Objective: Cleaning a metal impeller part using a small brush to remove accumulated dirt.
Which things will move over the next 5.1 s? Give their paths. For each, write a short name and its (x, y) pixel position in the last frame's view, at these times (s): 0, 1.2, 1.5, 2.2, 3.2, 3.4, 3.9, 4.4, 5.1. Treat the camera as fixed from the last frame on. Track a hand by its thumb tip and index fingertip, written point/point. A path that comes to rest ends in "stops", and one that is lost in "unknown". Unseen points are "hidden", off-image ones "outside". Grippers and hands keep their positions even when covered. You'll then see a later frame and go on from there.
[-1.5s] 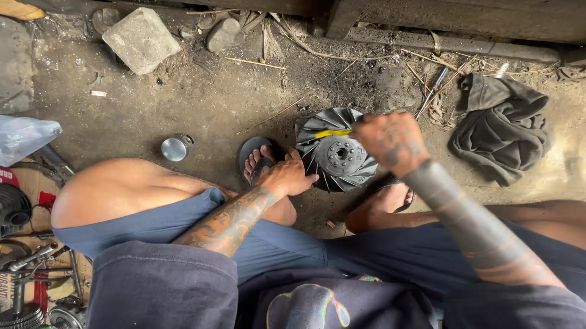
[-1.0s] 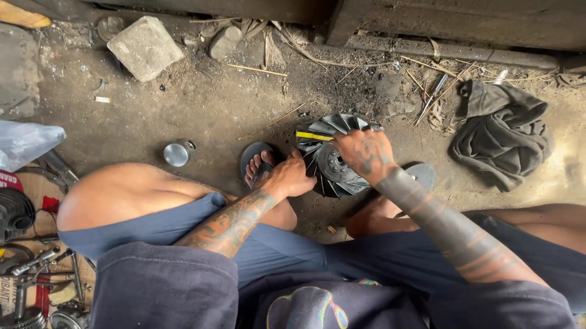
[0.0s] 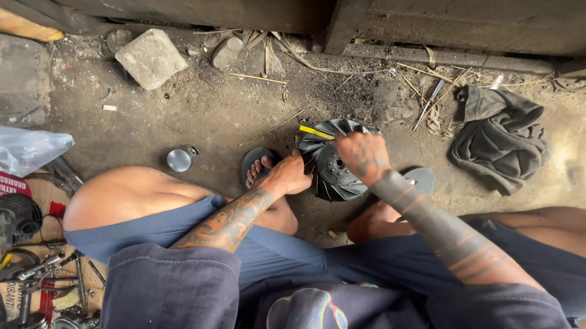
small yellow brush: (320, 133) (333, 133) (332, 105) (335, 143) (318, 135) (323, 133) (319, 134) (328, 136) (332, 139)
right hand: (342, 149)/(344, 153) (349, 141)/(361, 144) (351, 119)/(353, 118) (362, 168)/(347, 155) (338, 150)/(327, 148) (347, 144)/(340, 154) (344, 156)/(330, 145) (351, 158)/(341, 149) (358, 159)/(346, 153)

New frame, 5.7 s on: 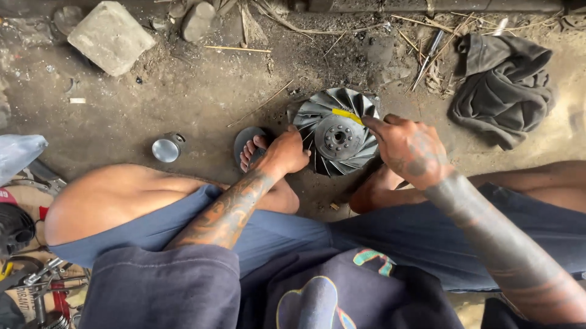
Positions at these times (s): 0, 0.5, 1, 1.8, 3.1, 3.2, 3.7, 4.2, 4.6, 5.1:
small yellow brush: (350, 116) (334, 115) (315, 107) (320, 111) (340, 108) (344, 116) (304, 107) (324, 111) (318, 107) (311, 120)
right hand: (378, 130)/(366, 124) (359, 141)/(346, 130) (340, 120)/(332, 122) (346, 126)/(334, 126) (364, 122)/(360, 117) (373, 130)/(363, 124) (329, 129)/(316, 117) (350, 125)/(342, 121) (340, 117)/(335, 113) (339, 134)/(332, 133)

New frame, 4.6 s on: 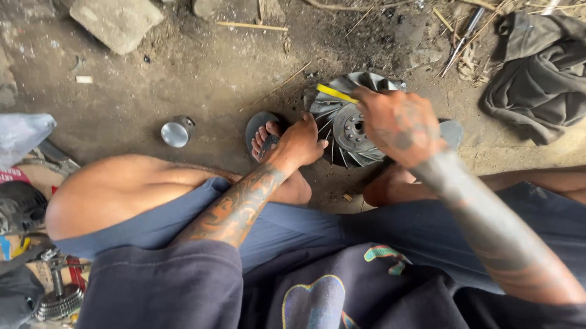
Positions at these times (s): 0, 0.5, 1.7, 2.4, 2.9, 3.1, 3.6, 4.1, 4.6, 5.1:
small yellow brush: (340, 94) (331, 109) (332, 108) (330, 109) (356, 107) (337, 108) (332, 111) (330, 106) (318, 103) (328, 110)
left hand: (325, 139)/(305, 114) (325, 141)/(304, 115) (325, 139)/(304, 114) (324, 141)/(304, 115) (324, 141)/(305, 116) (326, 140)/(306, 115) (326, 137)/(306, 112) (323, 137)/(300, 135) (326, 137)/(304, 137) (326, 141)/(304, 140)
right hand: (365, 107)/(359, 102) (361, 125)/(352, 123) (361, 112)/(354, 119) (357, 113)/(354, 124) (388, 115)/(377, 116) (365, 124)/(363, 126) (383, 89)/(353, 88) (357, 111)/(354, 111) (348, 118)/(336, 114) (356, 126)/(344, 120)

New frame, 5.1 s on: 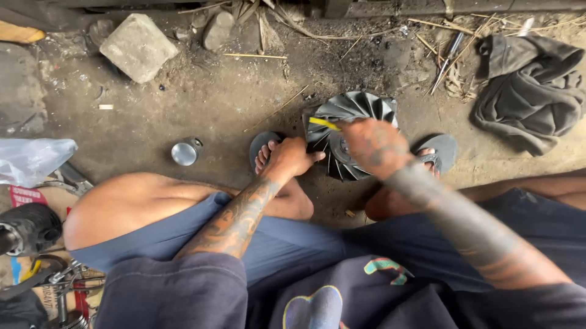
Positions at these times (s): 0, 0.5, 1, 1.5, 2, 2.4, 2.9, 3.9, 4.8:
small yellow brush: (325, 123) (341, 121) (363, 119) (406, 99) (364, 119) (346, 104) (350, 109) (347, 109) (495, 102)
left hand: (325, 154)/(305, 154) (325, 152)/(306, 153) (326, 152)/(306, 150) (324, 140)/(306, 140) (341, 157)/(310, 122) (339, 165)/(309, 121) (340, 167)/(310, 123) (349, 174)/(349, 130) (348, 166)/(344, 130)
right hand: (351, 136)/(340, 132) (371, 127)/(365, 129) (392, 121)/(385, 118) (425, 112)/(418, 103) (384, 149)/(378, 133) (369, 133)/(358, 116) (372, 144)/(360, 120) (367, 145)/(356, 121) (488, 128)/(497, 117)

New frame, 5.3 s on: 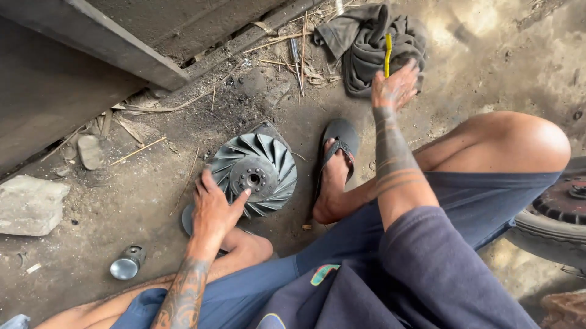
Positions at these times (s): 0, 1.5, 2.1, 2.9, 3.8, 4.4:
finned metal impeller: (253, 175) (276, 181) (262, 198) (218, 166) stops
small yellow brush: (387, 57) (393, 71) stops
dark-handled screwdriver: (298, 65) (340, 1) (359, 20) (277, 114) (246, 143) (240, 140)
left hand: (249, 192)/(207, 168) (274, 204)/(252, 188) (273, 223)/(247, 212) (208, 161)/(188, 161) (205, 163)/(172, 170) (209, 160)/(174, 169)
right hand: (382, 77)/(416, 61) (347, 7)/outside (369, 30)/(379, 35) (272, 125)/(279, 109) (270, 156)/(262, 155) (266, 151)/(246, 147)

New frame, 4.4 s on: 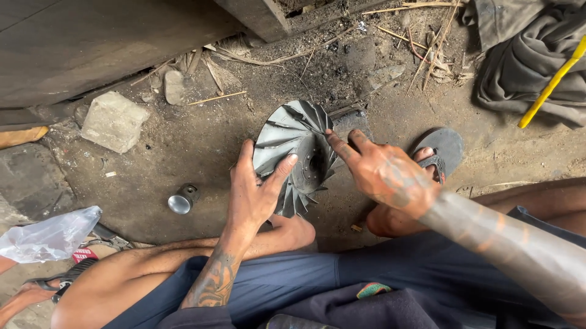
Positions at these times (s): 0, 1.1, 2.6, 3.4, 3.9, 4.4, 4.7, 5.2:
dark-handled screwdriver: (331, 133) (328, 134) (340, 117) (346, 119) (335, 131) (334, 135) (333, 138) (328, 133)
left hand: (292, 152)/(249, 142) (286, 152)/(248, 144) (298, 146)/(252, 137) (305, 152)/(262, 138) (300, 149)/(257, 139) (297, 151)/(266, 142) (295, 152)/(265, 143) (301, 153)/(266, 143)
right hand: (356, 157)/(333, 143) (351, 157)/(325, 140) (349, 128)/(341, 127) (352, 127)/(350, 129) (361, 150)/(342, 142) (367, 165)/(336, 139) (349, 158)/(337, 139) (350, 152)/(333, 134)

